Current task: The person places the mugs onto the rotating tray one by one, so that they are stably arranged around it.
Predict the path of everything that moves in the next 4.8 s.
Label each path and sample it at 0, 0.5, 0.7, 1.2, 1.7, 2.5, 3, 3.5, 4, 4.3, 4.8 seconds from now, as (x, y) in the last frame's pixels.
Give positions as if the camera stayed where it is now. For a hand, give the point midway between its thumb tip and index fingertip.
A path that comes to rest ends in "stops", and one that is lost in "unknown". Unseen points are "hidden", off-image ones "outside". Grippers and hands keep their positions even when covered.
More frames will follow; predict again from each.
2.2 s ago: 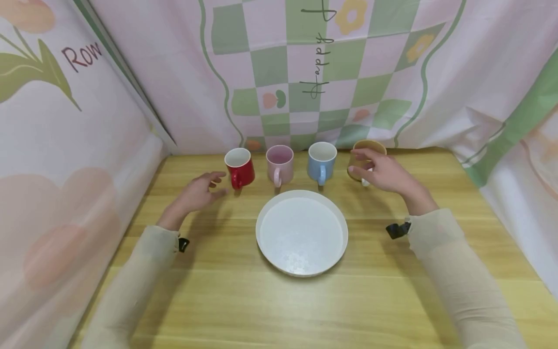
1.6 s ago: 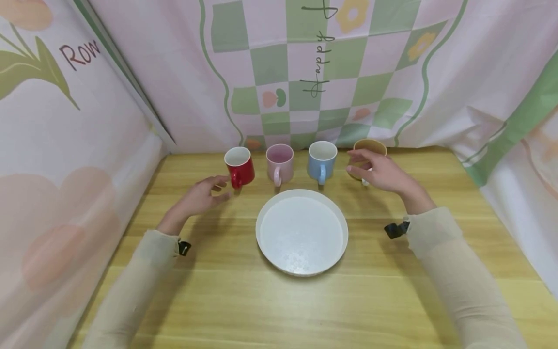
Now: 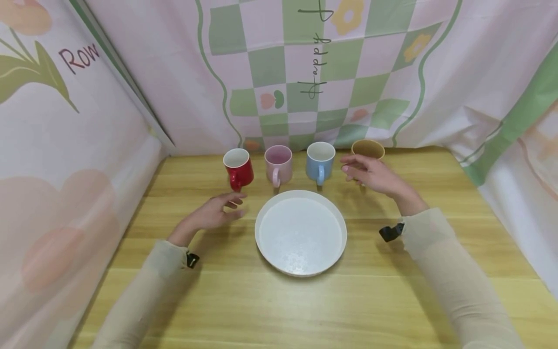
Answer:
left hand: (257, 205) (259, 208) (261, 210) (263, 214) (265, 216) (269, 217) stops
right hand: (353, 165) (351, 166) (351, 166) (346, 169) (342, 171) (337, 172) (334, 175) (334, 176) (341, 174) stops

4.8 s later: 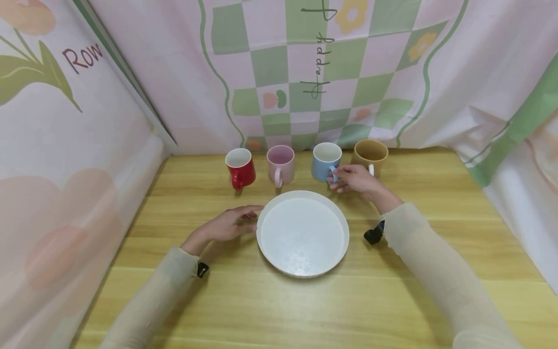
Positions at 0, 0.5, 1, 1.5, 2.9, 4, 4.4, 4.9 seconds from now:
light blue mug: (327, 162) (326, 162) (326, 161) (324, 161) (308, 175) (285, 199) (280, 205) (279, 207)
right hand: (343, 173) (343, 173) (345, 172) (343, 174) (335, 191) (315, 214) (312, 217) (310, 221)

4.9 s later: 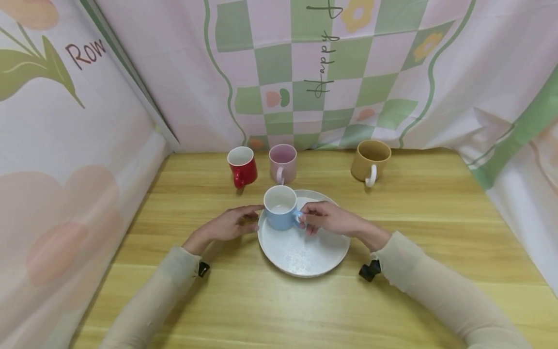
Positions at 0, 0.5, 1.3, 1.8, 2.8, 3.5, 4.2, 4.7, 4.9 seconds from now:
right hand: (313, 221) (312, 217) (315, 206) (313, 200) (322, 186) (340, 175) (352, 172) (363, 170) (367, 169)

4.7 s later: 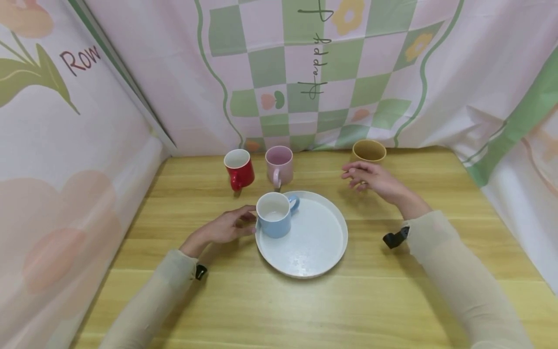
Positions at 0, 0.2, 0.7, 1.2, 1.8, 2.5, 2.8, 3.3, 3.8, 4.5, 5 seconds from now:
mustard mug with white handle: (368, 158) (368, 158) (368, 158) (368, 158) (368, 158) (367, 160) (367, 160) (366, 160) (367, 160) (358, 163) (352, 166)
right hand: (358, 170) (362, 168) (375, 165) (385, 164) (385, 168) (379, 170) (378, 170) (376, 172) (378, 173) (374, 176) (371, 180)

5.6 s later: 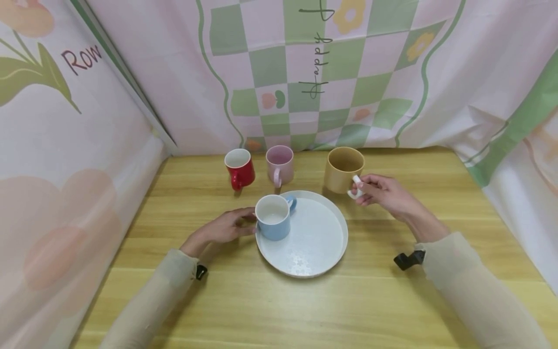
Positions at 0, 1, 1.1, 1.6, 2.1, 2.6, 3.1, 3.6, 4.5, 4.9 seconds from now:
mustard mug with white handle: (344, 170) (323, 183) (322, 185) (316, 194) (313, 199) (307, 200) stops
right hand: (367, 186) (353, 201) (352, 202) (348, 210) (344, 214) (338, 215) (336, 215) (336, 212) (338, 204) (339, 202)

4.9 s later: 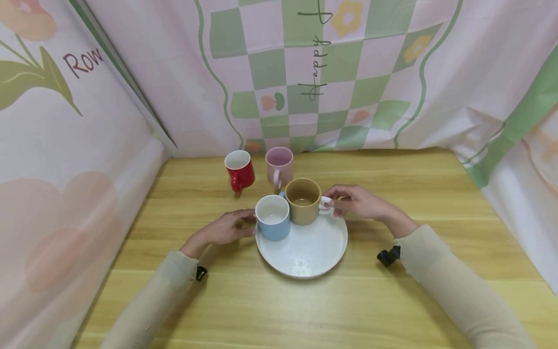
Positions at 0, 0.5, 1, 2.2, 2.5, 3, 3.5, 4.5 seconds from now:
left hand: (271, 223) (271, 223) (268, 218) (250, 197) (246, 193) (240, 189) (237, 187) (242, 182)
right hand: (338, 203) (338, 201) (342, 200) (348, 206) (349, 207) (348, 211) (348, 211) (351, 214)

